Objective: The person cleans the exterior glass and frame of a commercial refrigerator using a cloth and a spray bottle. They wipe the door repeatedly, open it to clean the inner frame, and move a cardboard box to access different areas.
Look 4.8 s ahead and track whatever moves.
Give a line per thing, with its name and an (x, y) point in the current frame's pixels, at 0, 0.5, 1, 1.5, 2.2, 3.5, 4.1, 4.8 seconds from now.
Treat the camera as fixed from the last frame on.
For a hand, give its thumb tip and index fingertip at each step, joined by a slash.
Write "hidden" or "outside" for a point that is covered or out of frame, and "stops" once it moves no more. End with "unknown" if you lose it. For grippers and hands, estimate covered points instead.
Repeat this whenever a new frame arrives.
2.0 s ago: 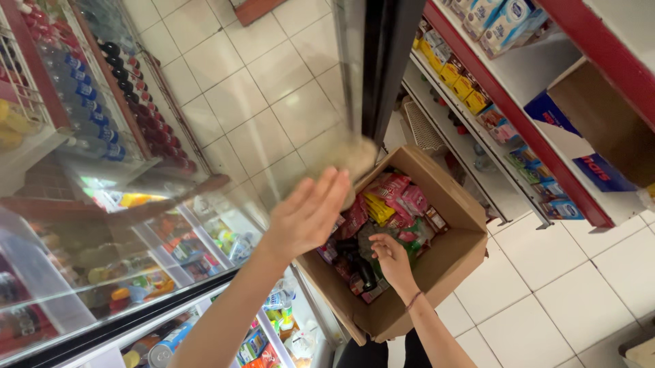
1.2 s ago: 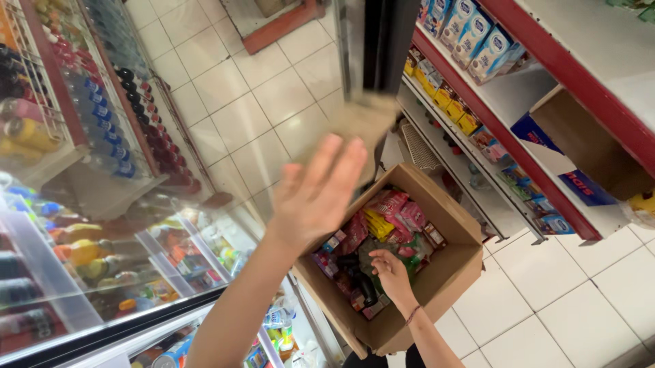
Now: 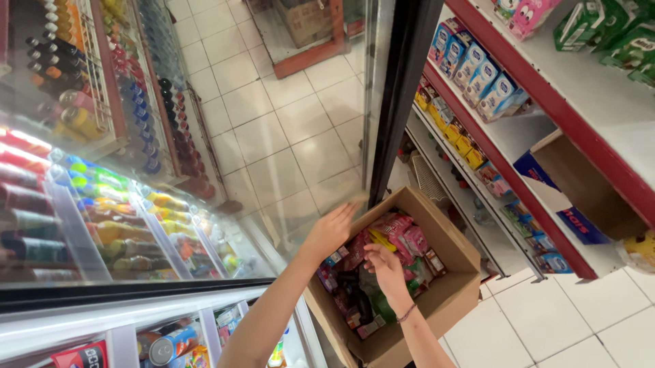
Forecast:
beige cloth: (348, 204) (286, 153) (230, 228) (245, 290) (84, 329) hidden hidden (79, 353)
left hand: (346, 224)/(351, 208) (291, 196)/(294, 177) (231, 254)/(230, 231) (249, 308)/(244, 284) (141, 312)/(72, 325) unknown
right hand: (372, 255)/(365, 250) (355, 243)/(348, 240) (317, 261)/(310, 260) (300, 275)/(291, 273) (246, 324)/(235, 324) outside outside outside

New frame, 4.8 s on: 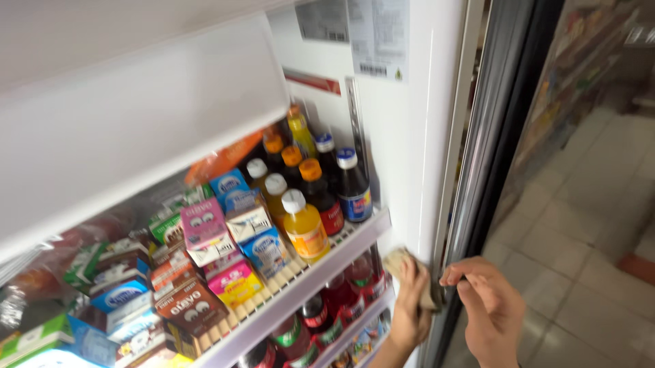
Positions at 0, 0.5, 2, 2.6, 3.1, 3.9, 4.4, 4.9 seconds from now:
beige cloth: (412, 278) (413, 294) outside (360, 356) outside outside (280, 349) (362, 273)
left hand: (425, 302)/(427, 266) (428, 308)/(409, 275) outside/(368, 357) (368, 367)/(364, 340) outside outside (299, 365)/(299, 332) (372, 289)/(376, 278)
right hand: (462, 284)/(455, 272) (470, 317)/(463, 308) outside/(446, 365) outside outside outside outside/(352, 366) (400, 366)/(390, 360)

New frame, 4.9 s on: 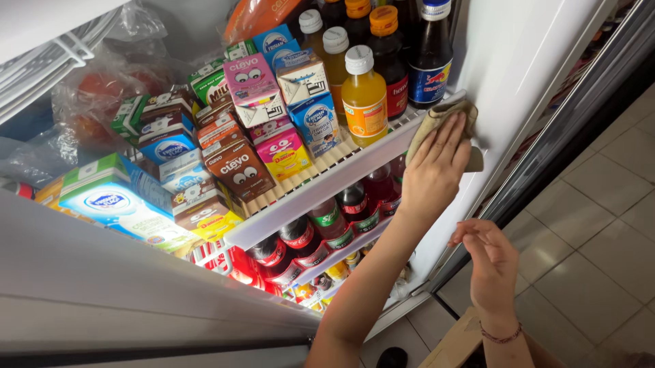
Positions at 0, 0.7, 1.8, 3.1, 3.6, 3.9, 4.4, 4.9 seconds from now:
beige cloth: (446, 133) (338, 194) (555, 80) (477, 252) (491, 251) (469, 265) (458, 251) (470, 255)
left hand: (454, 153)/(463, 141) (362, 208)/(361, 186) (547, 141)/(573, 102) (475, 264)/(482, 244) (493, 272)/(502, 250) (469, 270)/(471, 252) (458, 271)/(473, 252) (468, 265)/(465, 242)
right hand: (465, 234)/(455, 227) (434, 229)/(425, 223) (529, 242)/(519, 232) (534, 274)/(530, 264) (540, 288)/(538, 278) (537, 296)/(534, 285) (526, 304)/(523, 296) (509, 307)/(505, 301)

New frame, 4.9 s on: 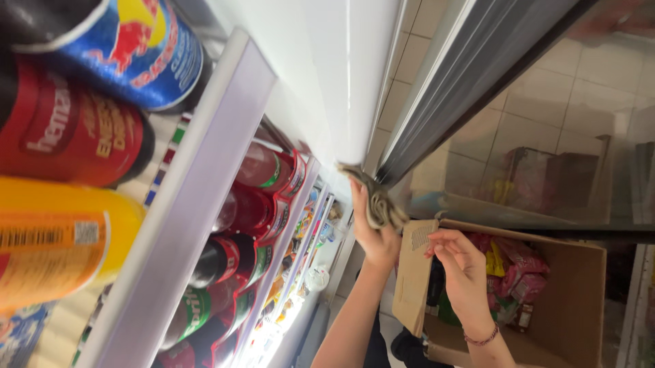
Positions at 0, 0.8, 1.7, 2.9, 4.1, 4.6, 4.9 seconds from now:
beige cloth: (376, 201) (377, 230) outside outside hidden outside outside
left hand: (377, 212)/(364, 189) (363, 240)/(360, 225) outside outside unknown
right hand: (436, 247)/(429, 241) (399, 236)/(394, 221) outside outside unknown

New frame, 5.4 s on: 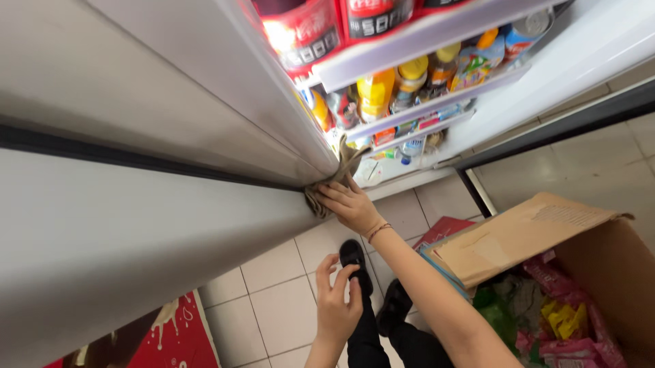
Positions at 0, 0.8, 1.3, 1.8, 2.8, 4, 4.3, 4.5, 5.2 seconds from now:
beige cloth: (332, 184) (344, 192) (346, 173) (380, 226) (552, 348) (559, 364) (559, 364) (559, 364) hidden
green and white checked cloth: (524, 302) (524, 302) (524, 302) (524, 302) (524, 302) (565, 333) (575, 330) (582, 327) hidden
left hand: (354, 280)/(355, 268) (343, 270)/(343, 257) (362, 261)/(362, 250) (378, 246)/(367, 225) (535, 331)/(545, 314) (557, 332)/(575, 312) (577, 365)/(603, 330) (580, 352)/(606, 318) unknown
right hand: (336, 203)/(320, 195) (343, 189)/(343, 177) (347, 198)/(345, 183) (386, 235)/(386, 223) (573, 367)/(586, 363) (560, 350)/(554, 332) (559, 350)/(565, 331) outside/(580, 333) outside

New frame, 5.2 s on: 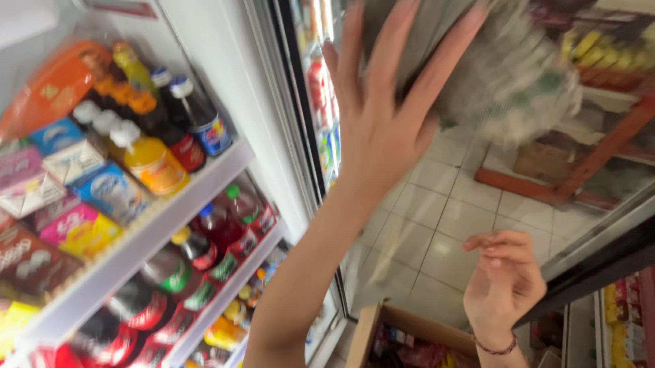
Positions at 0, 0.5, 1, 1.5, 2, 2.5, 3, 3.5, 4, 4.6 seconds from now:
green and white checked cloth: (476, 66) (361, 29) outside (587, 42) (621, 155) (593, 182) (496, 94) (421, 212) (360, 244) (416, 229)
left hand: (419, 122)/(441, 67) (394, 97)/(383, 39) (441, 42)/outside (574, 65)/(613, 25) (619, 163)/(651, 149) (572, 192)/(603, 179) (477, 133)/(492, 116) (409, 212)/(429, 201) (359, 245)/(369, 237) (412, 226)/(427, 217)
right hand: (493, 254)/(484, 251) (520, 211)/(511, 208) (549, 196)/(538, 193) (648, 213)/outside outside (651, 268)/outside (573, 239)/(584, 234) (482, 233)/(491, 223) (460, 237)/(464, 226) (483, 236)/(485, 230)

